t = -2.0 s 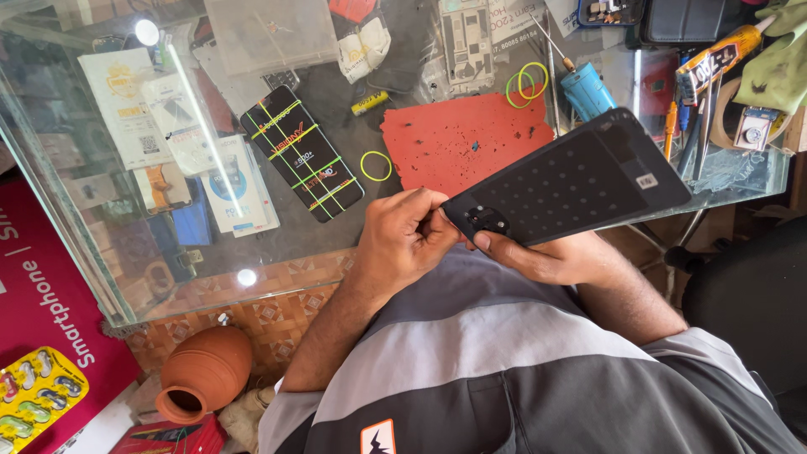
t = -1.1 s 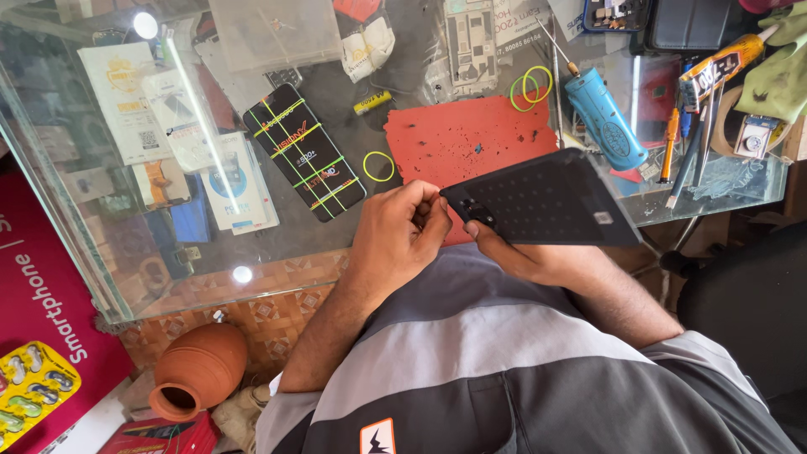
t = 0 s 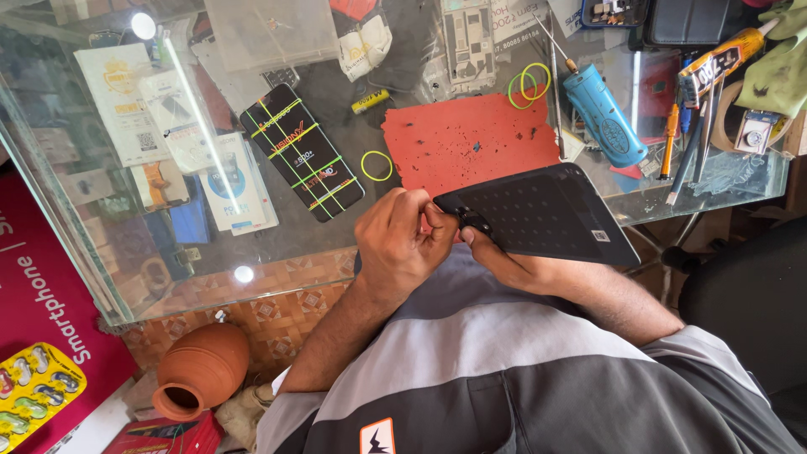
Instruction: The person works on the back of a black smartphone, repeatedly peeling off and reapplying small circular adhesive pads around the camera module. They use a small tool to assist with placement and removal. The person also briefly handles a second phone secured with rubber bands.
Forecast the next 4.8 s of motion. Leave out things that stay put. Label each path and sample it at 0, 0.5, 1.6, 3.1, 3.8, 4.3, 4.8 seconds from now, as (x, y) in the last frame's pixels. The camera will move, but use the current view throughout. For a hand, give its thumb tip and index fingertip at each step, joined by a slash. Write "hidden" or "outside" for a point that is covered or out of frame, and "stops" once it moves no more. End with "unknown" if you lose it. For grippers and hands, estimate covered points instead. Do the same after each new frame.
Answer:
black phone back cover: (536, 216) (568, 148) (564, 177) (533, 151) (504, 128) (467, 105) (488, 96)
left hand: (431, 202)/(425, 207) (398, 195)/(388, 222) (438, 206)/(430, 206) (451, 232)/(447, 222) (459, 218)/(463, 221) (465, 215)/(463, 214) (465, 201)/(457, 198)
right hand: (469, 235)/(469, 221) (503, 221)/(497, 238) (480, 234)/(469, 229) (514, 235)/(520, 239) (526, 232)/(501, 218) (503, 199)/(496, 216) (487, 197)/(491, 198)

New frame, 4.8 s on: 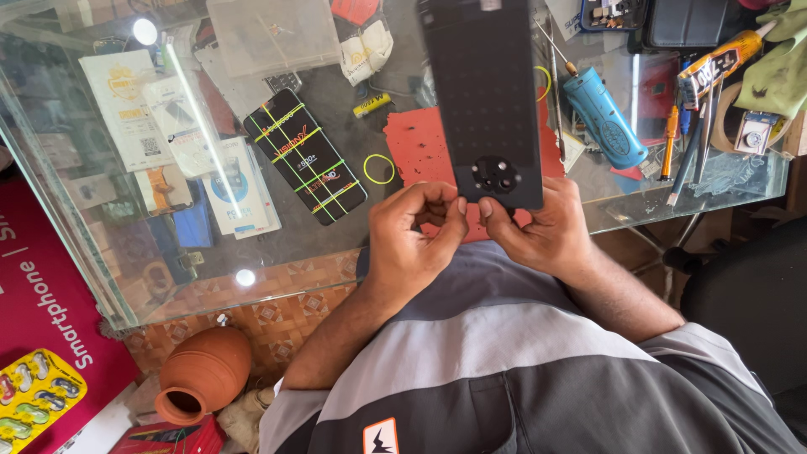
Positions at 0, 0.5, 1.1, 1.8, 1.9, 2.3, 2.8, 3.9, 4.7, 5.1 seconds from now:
black phone back cover: (485, 98) (519, 114) (543, 103) (495, 150) (495, 144) (501, 125) (488, 116) (457, 137) (497, 103) (478, 114)
left hand: (463, 201)/(456, 198) (462, 191)/(458, 189) (483, 225)/(480, 209) (487, 223)/(477, 226) (487, 219)/(478, 220) (468, 208)/(466, 208) (458, 207)/(449, 209) (461, 199)/(442, 203) (441, 198)/(434, 197) (466, 213)/(459, 203)
right hand: (485, 198)/(489, 199) (483, 198)/(479, 207) (516, 202)/(510, 219) (507, 231)/(504, 228) (506, 227)/(504, 224) (498, 217)/(489, 205) (480, 209)/(483, 216) (469, 207)/(476, 207) (517, 204)/(511, 214) (503, 217)/(489, 218)

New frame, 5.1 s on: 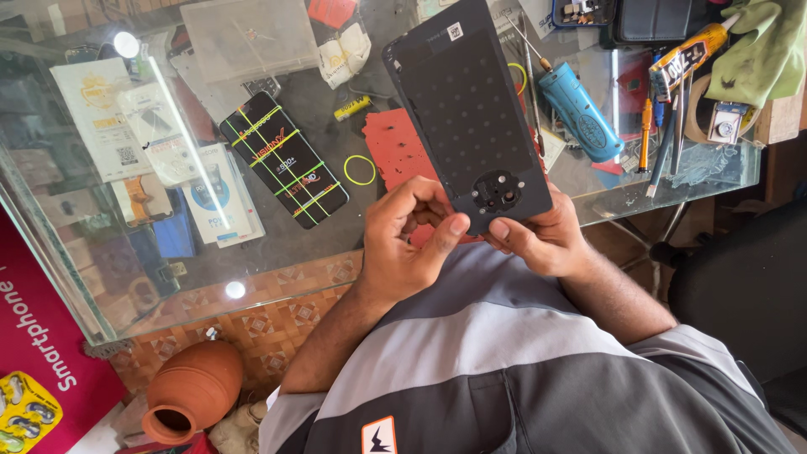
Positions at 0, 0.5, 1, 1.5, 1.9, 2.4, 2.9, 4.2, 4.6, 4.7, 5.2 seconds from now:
black phone back cover: (468, 120) (466, 121) (465, 124) (451, 133) (449, 142) (459, 123) (470, 121) (463, 143) (483, 113) (474, 118) (476, 110)
left hand: (460, 218)/(452, 208) (436, 192)/(440, 199) (452, 194)/(444, 199) (444, 209)/(433, 210) (442, 202)/(431, 210) (438, 202)/(439, 207) (445, 203)/(447, 204) (454, 210)/(450, 219) (458, 219)/(458, 215) stops
right hand: (496, 220)/(483, 222) (486, 222)/(480, 218) (490, 222)/(479, 225) (487, 226)/(477, 235) (475, 228)/(454, 213) (491, 220)/(475, 225) (485, 219)/(482, 227) (478, 223)/(476, 222) (490, 209)/(482, 219) (483, 214)/(477, 216) (495, 203)/(484, 220)

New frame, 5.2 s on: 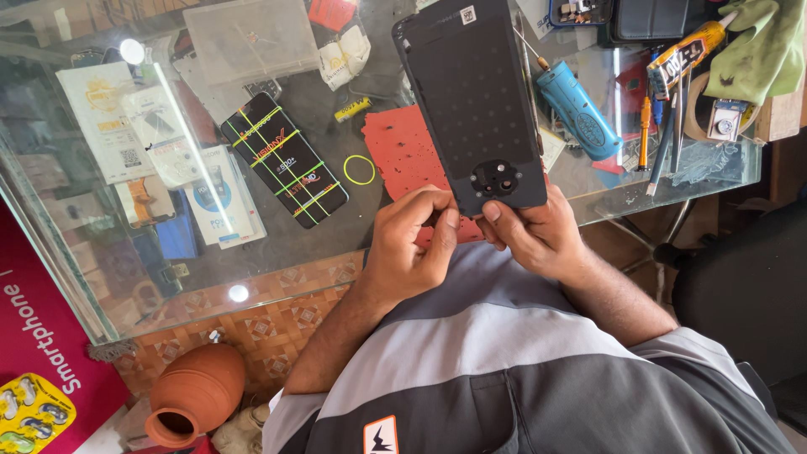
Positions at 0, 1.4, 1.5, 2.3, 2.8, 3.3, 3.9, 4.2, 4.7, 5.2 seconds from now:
left hand: (453, 212)/(455, 210) (451, 205)/(443, 208) (450, 206)/(442, 208) (449, 205)/(440, 211) (443, 204)/(443, 209) (451, 204)/(453, 206) (439, 205)/(453, 208) (450, 202)/(445, 205) (431, 198)/(422, 210) (450, 202)/(446, 204)
right hand: (491, 200)/(481, 217) (476, 207)/(473, 221) (475, 207)/(472, 221) (472, 212)/(464, 214) (471, 218)/(456, 210) (475, 215)/(466, 208) (479, 208)/(475, 217) (476, 211)/(473, 205) stops

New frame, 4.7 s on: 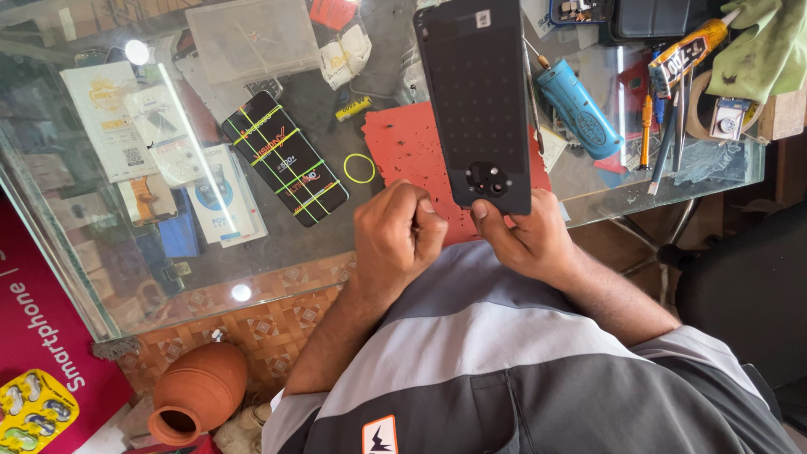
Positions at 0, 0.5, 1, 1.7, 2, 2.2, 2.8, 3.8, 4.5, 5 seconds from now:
black phone back cover: (477, 103) (483, 113) (466, 122) (465, 125) (443, 104) (442, 97) (462, 77) (438, 96) (441, 45) (433, 45)
left hand: (431, 197)/(422, 209) (450, 201)/(446, 203) (449, 202)/(449, 208) (447, 190)/(444, 193) (441, 172)/(425, 176) (436, 162)/(423, 168) (414, 155)/(412, 170) (428, 162)/(436, 171) (423, 146)/(418, 146) (388, 147)/(393, 173)
right hand: (477, 203)/(478, 210) (479, 210)/(477, 205) (473, 217)/(467, 213) (468, 209)/(466, 198) (455, 181)/(460, 180) (455, 171)/(457, 168) (466, 155)/(463, 171) (470, 161)/(468, 175) (472, 134)/(477, 135) (442, 117)/(451, 79)

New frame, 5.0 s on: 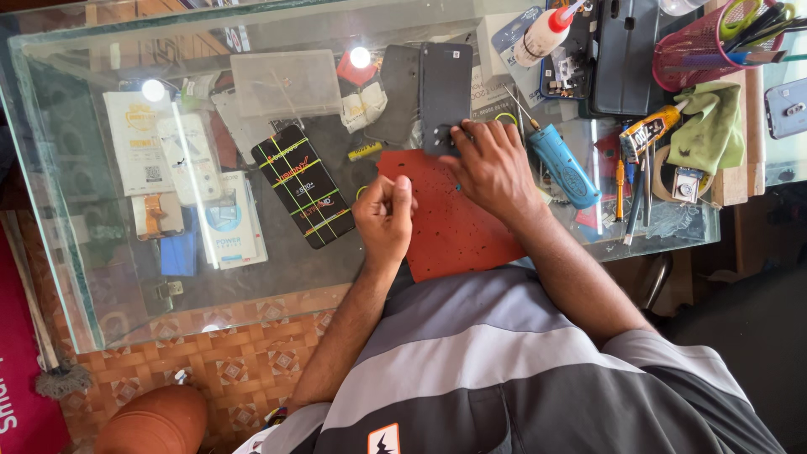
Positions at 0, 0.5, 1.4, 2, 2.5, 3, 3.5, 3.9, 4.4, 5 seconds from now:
black phone back cover: (445, 100) (437, 149) (461, 240) (465, 247) (484, 261) (488, 265) (480, 262) (475, 264) (468, 267) (469, 268)
left hand: (404, 175)/(405, 200) (353, 179)/(378, 199) (456, 233)/(462, 195) (454, 221)/(447, 182) (477, 235)/(477, 221) (483, 245)/(484, 231) (470, 238)/(464, 226) (472, 234)/(474, 217) (479, 226)/(482, 215) (483, 219)/(485, 206)
right hand: (449, 157)/(458, 126) (516, 157)/(509, 145) (511, 190)/(499, 172) (486, 214)/(483, 208) (488, 230)/(489, 223) (500, 239)/(495, 239) (495, 239)/(485, 231) (490, 223)/(495, 214) (497, 224)/(498, 224) (496, 218)/(500, 216)

